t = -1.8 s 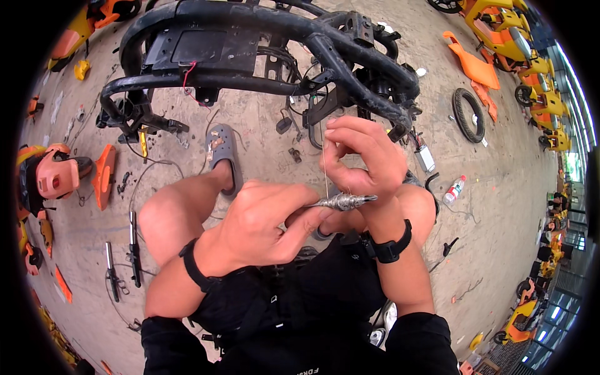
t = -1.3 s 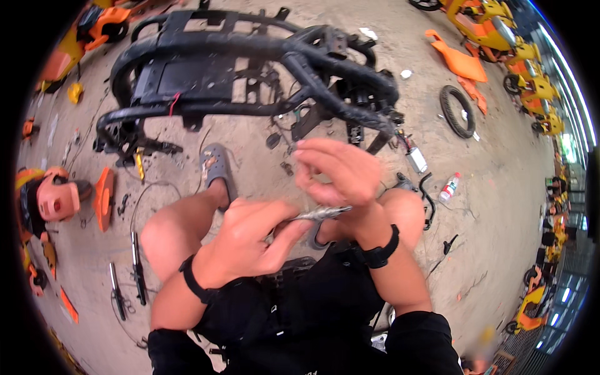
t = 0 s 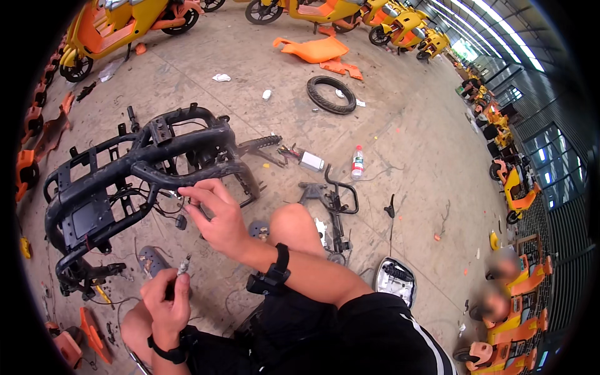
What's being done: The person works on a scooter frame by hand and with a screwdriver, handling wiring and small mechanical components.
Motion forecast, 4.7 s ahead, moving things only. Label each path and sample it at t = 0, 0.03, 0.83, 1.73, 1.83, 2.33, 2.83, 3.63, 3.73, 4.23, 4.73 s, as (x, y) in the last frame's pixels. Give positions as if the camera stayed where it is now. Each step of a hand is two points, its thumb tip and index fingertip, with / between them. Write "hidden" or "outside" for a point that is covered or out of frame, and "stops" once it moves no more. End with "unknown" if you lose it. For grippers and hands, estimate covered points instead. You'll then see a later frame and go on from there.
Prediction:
red-handled screwdriver: (182, 270) (182, 270) (183, 269) (184, 262) (184, 262) (191, 260) (198, 255) stops
left hand: (182, 275)/(181, 281) (182, 275)/(181, 281) (184, 274)/(182, 280) (187, 270)/(178, 271) (187, 271)/(179, 273) (191, 269)/(188, 272) (194, 267)/(193, 271) (196, 264)/(195, 261) stops
right hand: (189, 208)/(183, 190) (189, 208)/(183, 190) (189, 208)/(185, 192) (190, 208)/(188, 201) (190, 209)/(188, 202) (190, 209)/(188, 203) (194, 206)/(191, 198) (335, 337)/(336, 327) (337, 340)/(337, 329) (341, 342)/(333, 328) (337, 337)/(335, 320)

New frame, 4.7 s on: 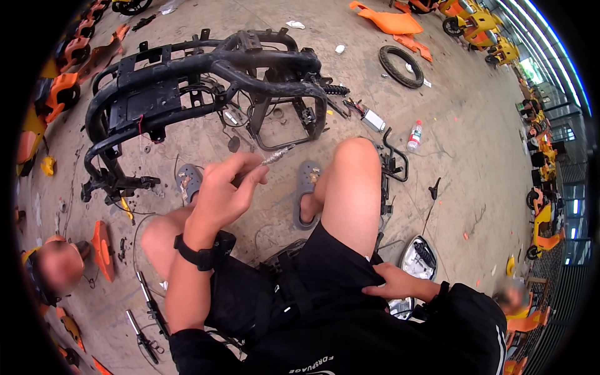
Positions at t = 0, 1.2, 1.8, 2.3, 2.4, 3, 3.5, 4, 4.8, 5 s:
red-handled screwdriver: (272, 158) (277, 161) (278, 160) (279, 162) (277, 161) (283, 161) (288, 154) (285, 149) (279, 149) (279, 151)
left hand: (262, 170)/(261, 166) (266, 171)/(263, 166) (266, 171)/(263, 166) (266, 171)/(264, 167) (265, 171)/(263, 167) (271, 172)/(270, 168) (278, 164)/(275, 160) (275, 159)/(280, 170) (271, 157)/(279, 173) (277, 161)/(279, 168)
right hand: (365, 292)/(365, 275) (366, 285)/(370, 286) (360, 293)/(374, 289) (368, 295)/(374, 283) (366, 270)/(358, 260) (331, 170)/(332, 179) (350, 341)/(343, 318) (304, 137)/(291, 123) (287, 144)/(276, 136) (289, 143)/(279, 137)

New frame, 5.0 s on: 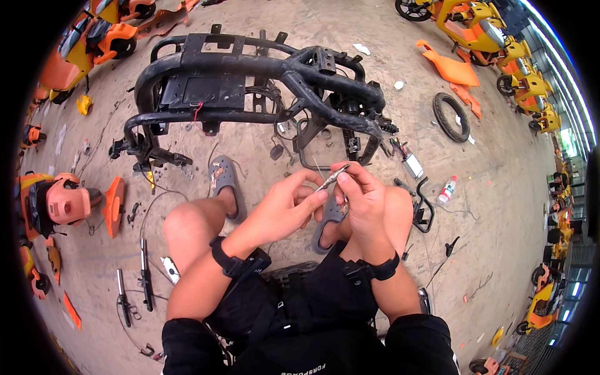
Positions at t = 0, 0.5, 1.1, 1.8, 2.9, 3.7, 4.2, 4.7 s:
red-handled screwdriver: (328, 182) (320, 180) (304, 172) (314, 175) (337, 166) stops
thin silver wire: (319, 171) (311, 169) hidden hidden (331, 150) stops
left hand: (324, 192)/(322, 198) (310, 190)/(309, 193) (303, 177)/(307, 182) (316, 193)/(312, 182) (325, 149)/(328, 133) (323, 148)/(328, 134) (325, 145)/(327, 135) (323, 148)/(326, 140)
right hand: (340, 177)/(332, 168) (335, 171)/(328, 165) (313, 177)/(305, 175) (323, 171)/(310, 171) (337, 169)/(325, 170) (342, 169)/(328, 169) stops

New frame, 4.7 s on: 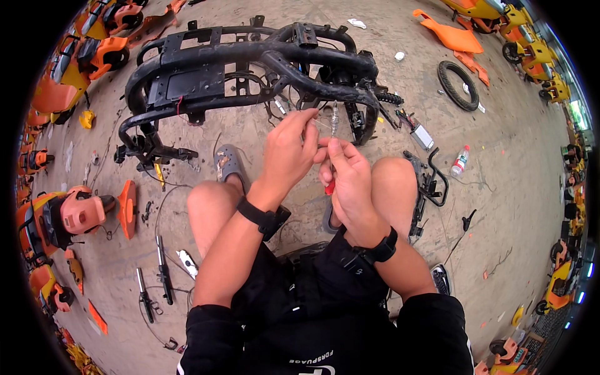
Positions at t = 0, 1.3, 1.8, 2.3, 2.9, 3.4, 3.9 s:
thin silver wire: (324, 125) (324, 124) (326, 123) (336, 119) (330, 123) stops
right hand: (335, 139)/(319, 141) (336, 142)/(320, 144) (339, 141)/(323, 142) (350, 139)/(335, 139) (342, 140)/(326, 142) (338, 145)/(322, 148) (340, 144)/(322, 148)

